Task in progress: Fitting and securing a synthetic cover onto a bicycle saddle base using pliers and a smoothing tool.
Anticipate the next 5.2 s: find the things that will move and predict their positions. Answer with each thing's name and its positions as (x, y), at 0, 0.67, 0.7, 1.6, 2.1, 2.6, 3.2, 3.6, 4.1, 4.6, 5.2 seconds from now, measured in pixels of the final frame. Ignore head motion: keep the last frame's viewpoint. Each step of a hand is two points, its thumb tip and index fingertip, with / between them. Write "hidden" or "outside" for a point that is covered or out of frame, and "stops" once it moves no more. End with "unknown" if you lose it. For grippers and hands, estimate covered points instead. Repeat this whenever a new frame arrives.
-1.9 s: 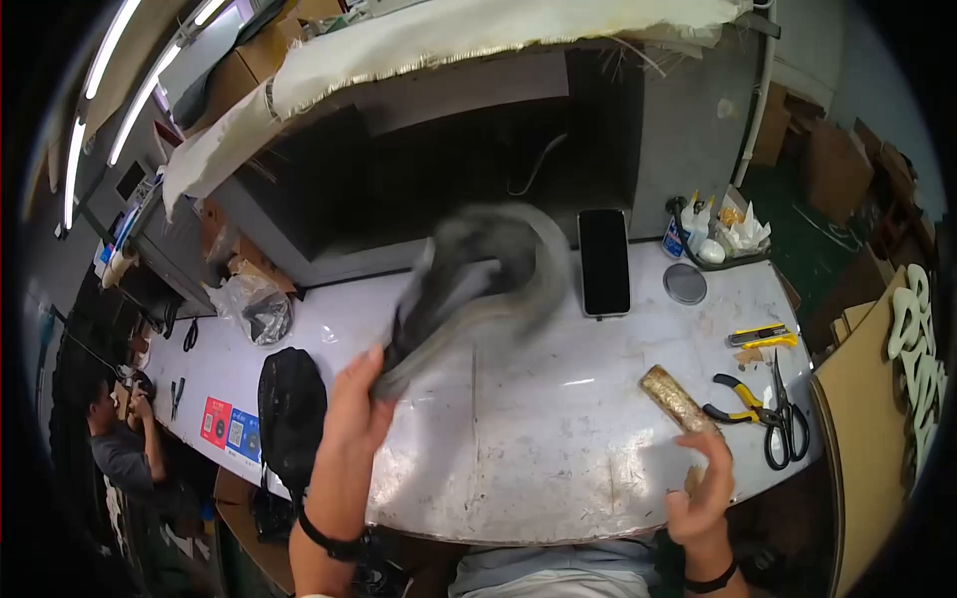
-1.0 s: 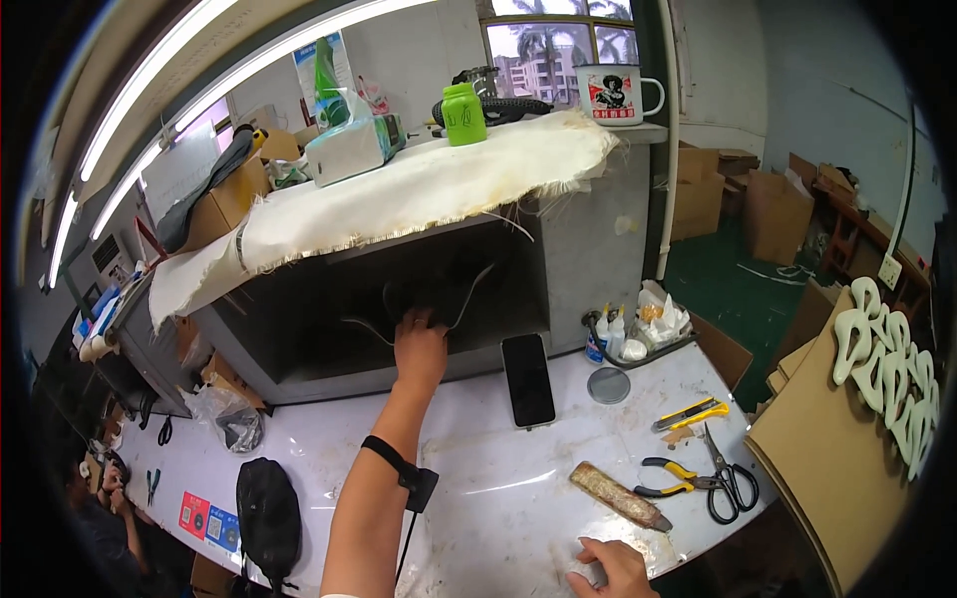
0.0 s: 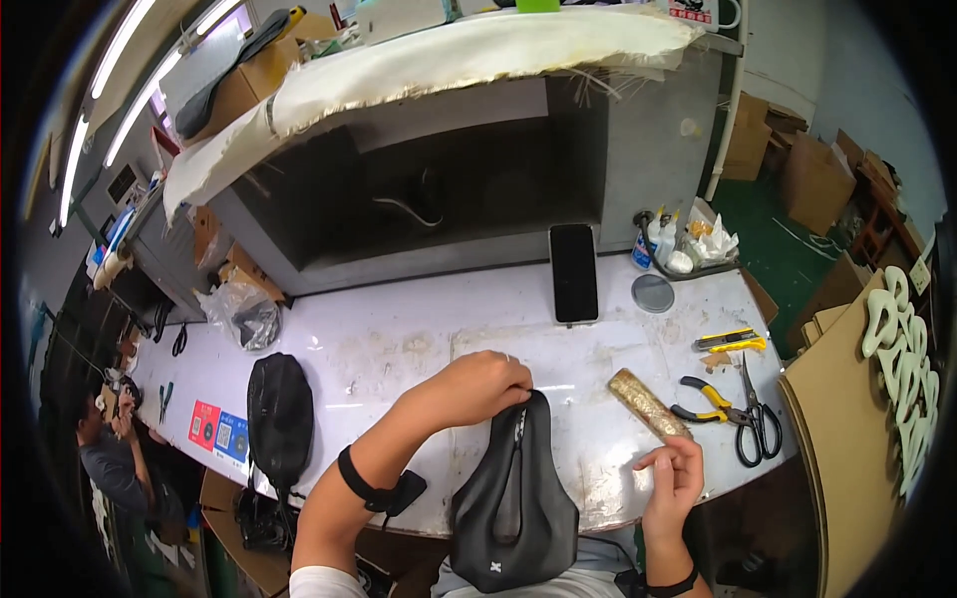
black saddle with logo cover: (516, 490) (509, 480) (508, 478) (506, 470) (516, 477) (507, 473) (503, 479) (511, 485) (486, 483) (486, 452) (472, 473)
left hand: (524, 397)/(518, 395) (491, 466)/(470, 469) (491, 464)/(470, 469) (481, 473)/(461, 485) (494, 486)/(473, 497) (490, 479)/(470, 496) (455, 477)/(446, 484) (486, 514)/(465, 483) (480, 546)/(504, 520) (449, 505)/(484, 513) (487, 516)/(484, 507)
right hand: (663, 453)/(667, 439) (542, 475)/(567, 480) (544, 474)/(567, 480) (553, 471)/(573, 484) (553, 487)/(571, 493) (543, 475)/(562, 481) (623, 511)/(638, 515) (573, 536)/(556, 517) (567, 551)/(556, 494) (600, 516)/(581, 493) (533, 518)/(533, 509)

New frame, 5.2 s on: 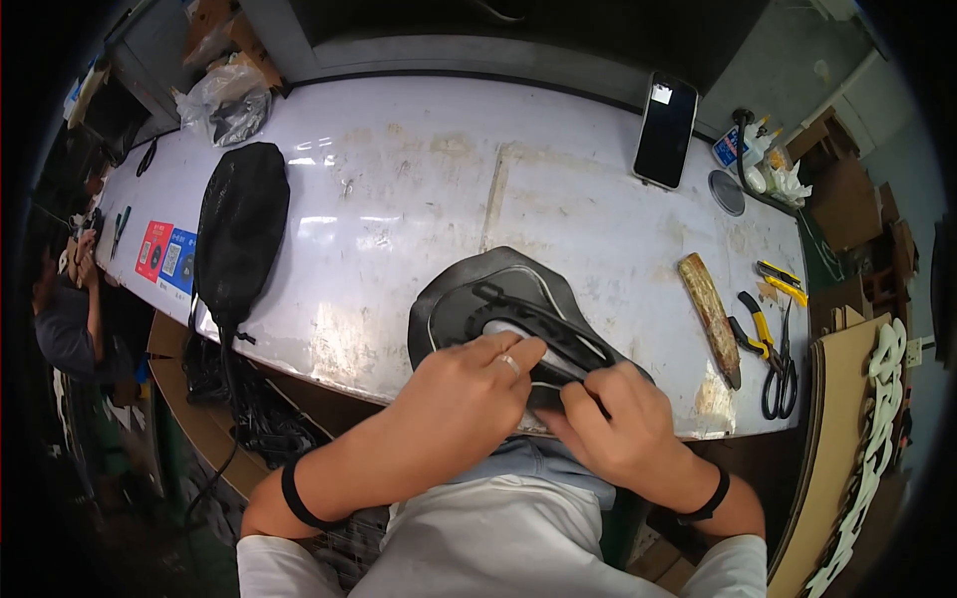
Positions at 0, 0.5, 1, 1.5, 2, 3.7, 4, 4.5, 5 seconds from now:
left hand: (507, 399)/(505, 385) (536, 375)/(509, 364) (523, 397)/(508, 386) (516, 408)/(514, 393) (506, 398)/(523, 384) (550, 423)/(571, 398) (563, 421)/(579, 394) (575, 433)/(579, 409) (500, 388)/(508, 372)
right hand: (562, 410)/(572, 398) (588, 365)/(608, 390) (573, 378)/(603, 363) (576, 405)/(589, 398) (571, 396)/(585, 381) (618, 398)/(637, 411) (630, 397)/(627, 374) (619, 402)/(617, 372) (570, 402)/(567, 356)

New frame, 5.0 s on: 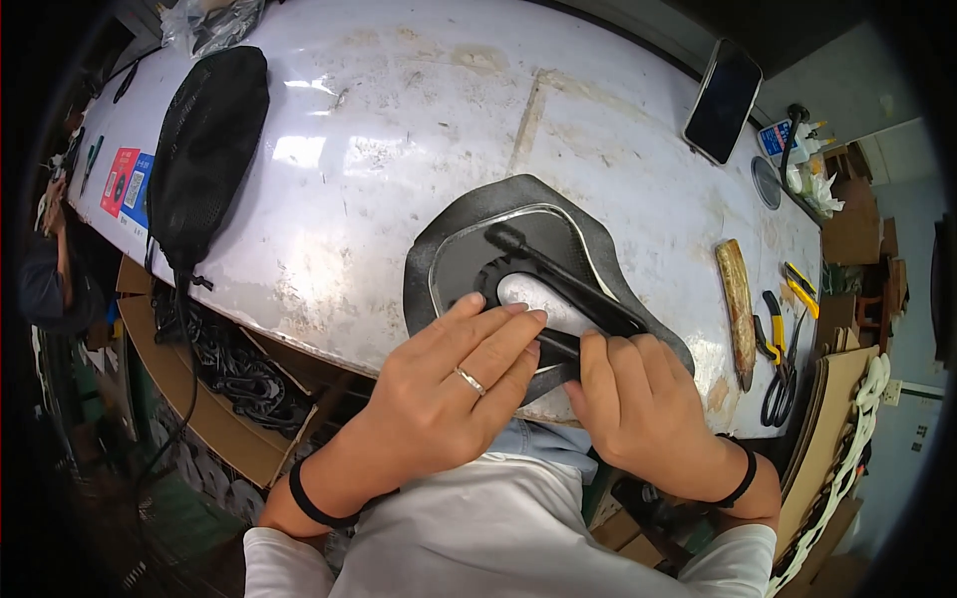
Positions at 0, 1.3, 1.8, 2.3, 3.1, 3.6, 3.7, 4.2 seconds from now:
black saddle with logo cover: (538, 299) (545, 299) (541, 310) (546, 309) (592, 310) (580, 299) (583, 301) (579, 330)
left hand: (513, 365)/(526, 349) (517, 391)/(567, 363) (512, 400)/(543, 364) (508, 376)/(520, 358) (521, 344)/(571, 319) (519, 322)/(523, 298) (518, 332)/(524, 303) (545, 374)/(555, 331)
right hand: (585, 385)/(594, 335) (579, 443)/(599, 417) (549, 432)/(588, 384) (523, 417)/(552, 374) (593, 419)/(616, 387) (606, 345)/(619, 352) (617, 347)/(636, 356) (617, 379)/(645, 393)

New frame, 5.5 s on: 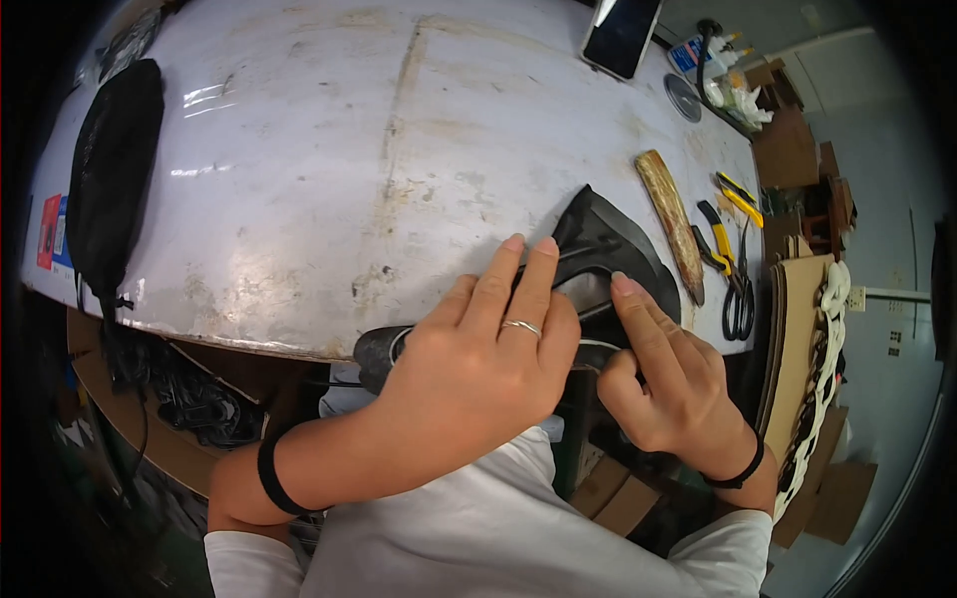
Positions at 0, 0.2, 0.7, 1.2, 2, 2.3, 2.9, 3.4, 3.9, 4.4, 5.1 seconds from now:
black saddle with logo cover: (565, 299) (563, 300) (566, 294) (576, 283) (567, 295) (560, 296) (563, 284) (555, 287) (552, 287) (567, 285) (555, 291)
yellow and black pliers: (719, 250) (719, 250) (719, 250) (719, 250) (719, 250) (719, 250) (719, 250) (719, 250) (719, 250) (713, 245) (643, 281)
left hand: (527, 320)/(533, 302) (529, 334)/(532, 304) (516, 312)/(532, 296) (536, 312)/(552, 293) (538, 370)/(558, 354) (531, 388)/(558, 368) (520, 385)/(525, 362) (473, 357)/(457, 336) (457, 373)/(477, 363) (457, 373)/(489, 349) (469, 374)/(489, 359)
right hand: (631, 341)/(645, 367) (613, 348)/(635, 369) (592, 343)/(634, 355) (611, 319)/(633, 315) (608, 349)/(629, 346) (613, 355)/(630, 349) (612, 366)/(627, 356) (538, 386)/(529, 366) (533, 397)/(525, 366) (699, 272)/(709, 254) (778, 249)/(706, 154)

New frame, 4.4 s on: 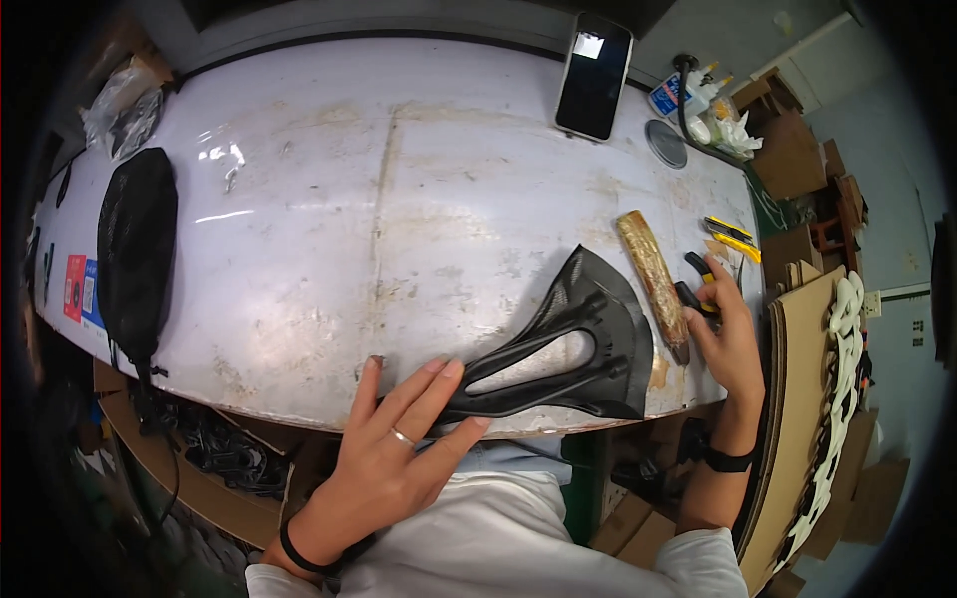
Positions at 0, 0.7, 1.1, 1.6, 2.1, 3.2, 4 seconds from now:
black saddle with logo cover: (546, 356) (534, 363) (533, 363) (526, 361) (521, 354) (526, 357) (486, 366)
yellow and black pliers: (703, 292) (599, 368) (591, 358) (599, 347) (586, 368) (595, 360) (568, 348)
left hand: (449, 438)/(475, 418) (461, 438)/(476, 427) (470, 442)/(476, 427) (460, 455)/(485, 424) (460, 444)/(479, 408) (463, 437)/(479, 414) (454, 440)/(472, 410)
right hand: (692, 319)/(701, 299) (735, 320)/(656, 232) (697, 281)/(627, 238) (703, 249)/(663, 265) (734, 317)/(682, 307) (747, 287)/(655, 206) (708, 262)/(635, 236)

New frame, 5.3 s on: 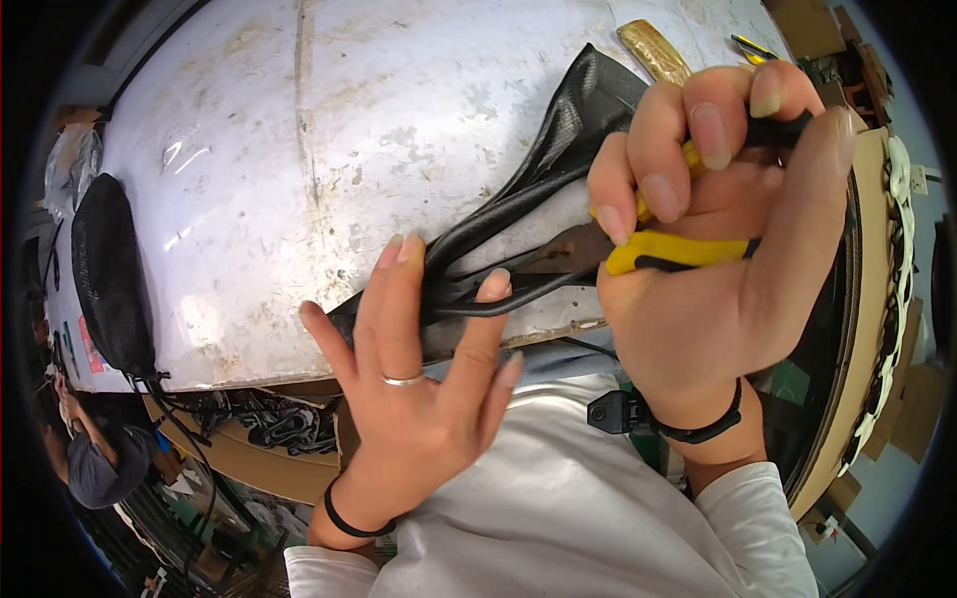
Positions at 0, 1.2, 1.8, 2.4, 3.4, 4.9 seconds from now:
black saddle with logo cover: (523, 232) (555, 213) (562, 187) (394, 291) (413, 252) (404, 291)
yellow and black pliers: (636, 232) (771, 436) (760, 162) stops
left hand: (491, 359)/(486, 294) (543, 338)/(563, 288) (541, 348)/(439, 200) (432, 403)/(398, 396) (478, 376)/(437, 343) (479, 449)/(421, 405)
right hand: (852, 131)/(747, 81) (851, 481)/(861, 407) (524, 343)/(631, 143) (456, 404)/(437, 229) (479, 352)/(474, 188) (458, 428)/(466, 232)

